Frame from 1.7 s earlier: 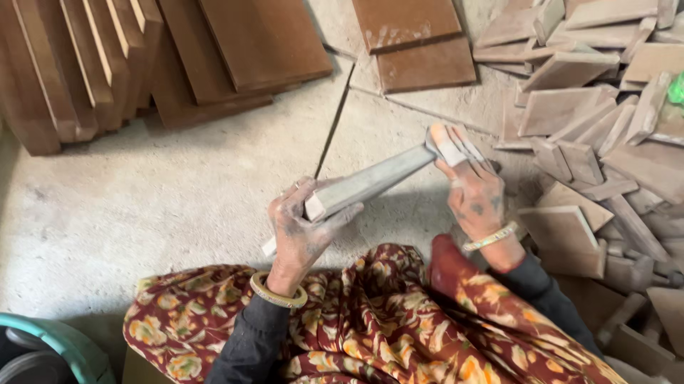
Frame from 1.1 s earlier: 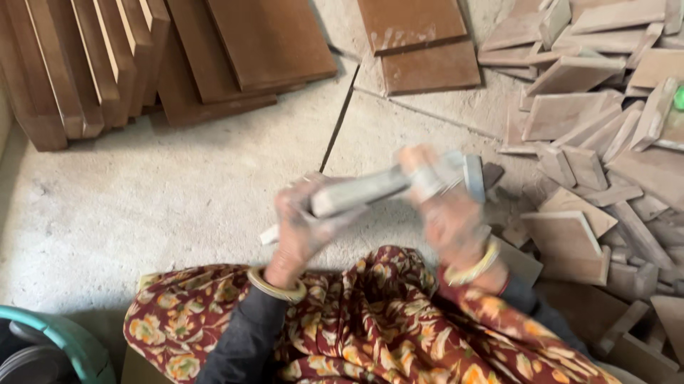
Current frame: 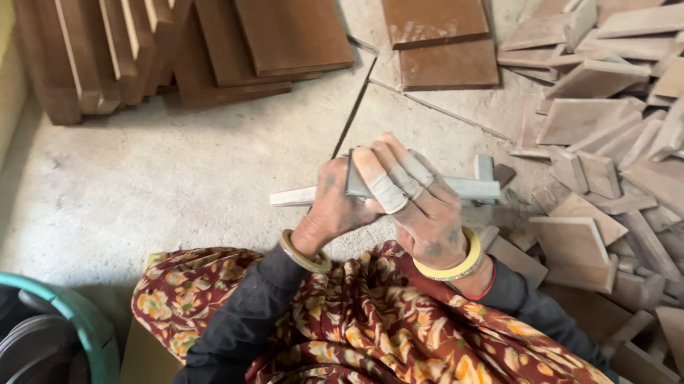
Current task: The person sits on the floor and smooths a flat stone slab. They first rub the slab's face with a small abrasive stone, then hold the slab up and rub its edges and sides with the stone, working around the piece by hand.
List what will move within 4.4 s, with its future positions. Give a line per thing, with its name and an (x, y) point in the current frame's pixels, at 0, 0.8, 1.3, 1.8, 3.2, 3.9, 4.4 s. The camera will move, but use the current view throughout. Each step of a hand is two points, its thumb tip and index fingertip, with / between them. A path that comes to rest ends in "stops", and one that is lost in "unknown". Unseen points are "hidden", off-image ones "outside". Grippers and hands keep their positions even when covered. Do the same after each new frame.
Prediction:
flat grey stone slab: (383, 194) (370, 179) (379, 181) (369, 180) (361, 172) (318, 172) (355, 167)
small dark abrasive pad: (361, 176) (440, 169) (418, 171) (375, 168) (424, 148) (425, 179) (388, 169)
left hand: (394, 198)/(382, 176) (345, 189)/(339, 161) (365, 191)/(358, 159) (382, 189)/(371, 154) (331, 182)/(319, 159) (382, 188)/(375, 142) (363, 180)/(355, 145)
right hand: (388, 205)/(385, 175) (428, 182)/(423, 150) (431, 182)/(412, 174) (400, 187)/(389, 157) (455, 177)/(442, 159) (433, 188)/(429, 177) (401, 197)/(397, 173)

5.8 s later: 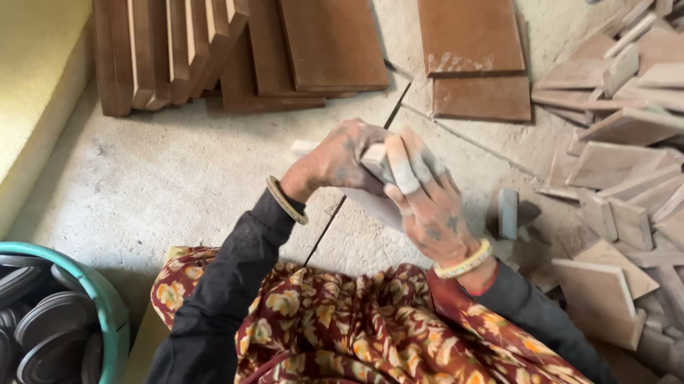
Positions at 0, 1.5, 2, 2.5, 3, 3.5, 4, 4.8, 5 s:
flat grey stone slab: (376, 176) (376, 179) (372, 179) (361, 190) (365, 183) (364, 194) (366, 191) (364, 187) (379, 188)
small dark abrasive pad: (393, 169) (381, 167) (377, 162) (366, 167) (431, 195) (448, 219) (438, 206) (446, 200) (404, 185)
left hand: (385, 193)/(393, 158) (379, 187)/(389, 154) (388, 192)/(393, 155) (372, 194)/(371, 143) (347, 187)/(337, 150) (336, 189)/(327, 165) (339, 189)/(327, 170) (335, 185)/(324, 163) (374, 193)/(370, 164)
right hand: (392, 189)/(398, 147) (385, 196)/(396, 148) (379, 188)/(390, 144) (381, 193)/(380, 160) (419, 202)/(403, 181) (442, 223)/(444, 199) (437, 211)/(422, 204) (440, 210)/(433, 199) (411, 205)/(398, 194)

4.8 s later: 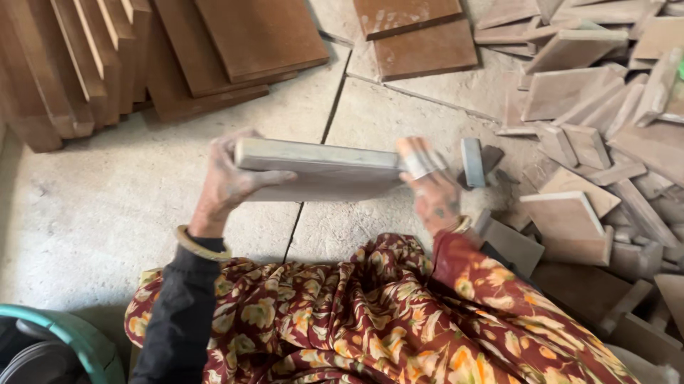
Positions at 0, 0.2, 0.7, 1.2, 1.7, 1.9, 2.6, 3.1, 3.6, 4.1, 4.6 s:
flat grey stone slab: (323, 169) (337, 166) (331, 158) (327, 156) (337, 159) (333, 151) (340, 152) (342, 149) (337, 156) (339, 162) (337, 170)
small dark abrasive pad: (410, 163) (364, 157) (359, 152) (404, 162) (430, 184) (413, 171) (385, 170) (385, 162) (363, 157) (390, 165) (330, 153)
left hand: (292, 173)/(276, 153) (333, 172)/(322, 144) (331, 168)/(318, 136) (310, 158)/(297, 130) (293, 156)/(285, 123) (302, 150)/(297, 112) (335, 161)/(334, 111) (336, 158)/(339, 116) (338, 168)/(338, 127) (323, 172)/(315, 140) (349, 173)/(341, 134)
right hand: (407, 174)/(398, 165) (375, 176)/(360, 167) (373, 173)/(368, 162) (396, 172)/(386, 160) (433, 202)/(427, 173) (405, 190)/(404, 147) (372, 184)/(376, 131) (369, 177)/(375, 123) (345, 175)/(351, 111) (377, 186)/(385, 134) (330, 183)/(327, 123)

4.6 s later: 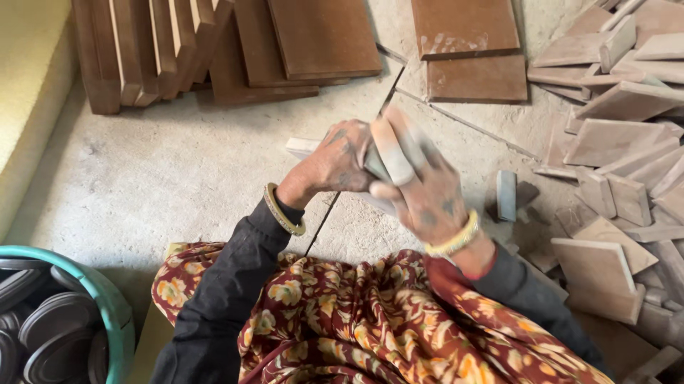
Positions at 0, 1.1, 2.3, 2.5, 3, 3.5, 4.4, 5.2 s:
flat grey stone slab: (374, 179) (368, 172) (366, 198) (366, 193) (354, 195) (359, 202) (369, 200) (363, 184)
small dark abrasive pad: (379, 162) (379, 159) (393, 191) (419, 194) (426, 190) (368, 183) (361, 188) (393, 169)
left hand: (385, 184)/(385, 146) (377, 184)/(381, 153) (342, 215)/(347, 183) (350, 214)/(354, 187) (323, 208)/(328, 178) (339, 215)/(337, 187) (343, 217)/(339, 163) (364, 204)/(360, 169)
right hand: (373, 191)/(384, 132) (379, 190)/(384, 141) (388, 223)/(395, 157) (397, 211)/(395, 158) (409, 207)/(415, 168) (378, 216)/(379, 183) (342, 207)/(354, 140) (385, 174)/(379, 170)

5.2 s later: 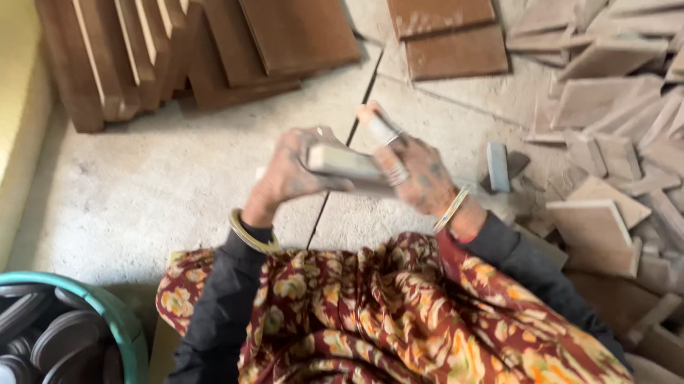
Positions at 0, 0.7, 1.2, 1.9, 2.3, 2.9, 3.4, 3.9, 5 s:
small dark abrasive pad: (383, 153) (439, 169) (474, 160) (433, 164) (372, 150) (364, 154) (354, 154) (356, 159) (437, 171)
left hand: (358, 190)/(350, 156) (352, 183)/(341, 153) (325, 182)/(313, 159) (330, 189)/(324, 160) (363, 188)/(355, 157) (377, 179)/(371, 143) (373, 170)/(364, 139) (380, 191)/(367, 157) (305, 198)/(303, 167)
right hand: (375, 158)/(369, 155) (445, 144)/(446, 71) (458, 161)/(449, 134) (430, 159)/(420, 145) (391, 150)/(377, 144) (391, 143)/(390, 153) (376, 138)/(365, 110) (362, 140)/(354, 81) (425, 155)/(427, 155)

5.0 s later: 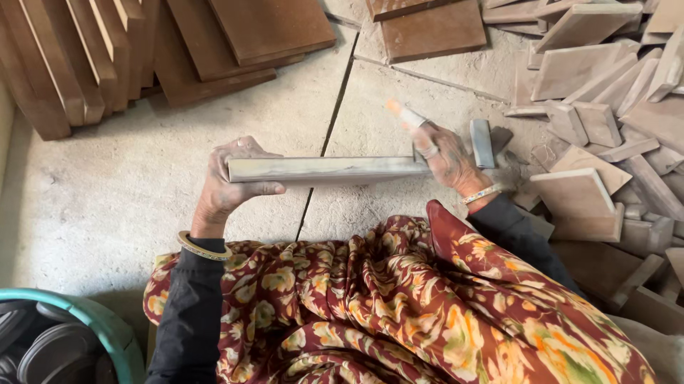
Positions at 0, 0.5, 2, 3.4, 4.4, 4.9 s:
flat grey stone slab: (329, 170) (344, 164) (342, 164) (337, 165) (351, 177) (339, 165)
small dark abrasive pad: (421, 153) (381, 154) (362, 148) (340, 158) (299, 180) (425, 139)
left hand: (289, 190)/(284, 159) (333, 183)/(324, 154) (337, 185)/(322, 158) (347, 172)/(335, 157) (351, 182)/(336, 156) (297, 188)/(284, 166)
right hand: (408, 137)/(410, 137) (379, 139)/(380, 127) (351, 127)/(349, 127) (342, 128)/(338, 122) (301, 161)/(279, 121) (418, 111)/(421, 126)

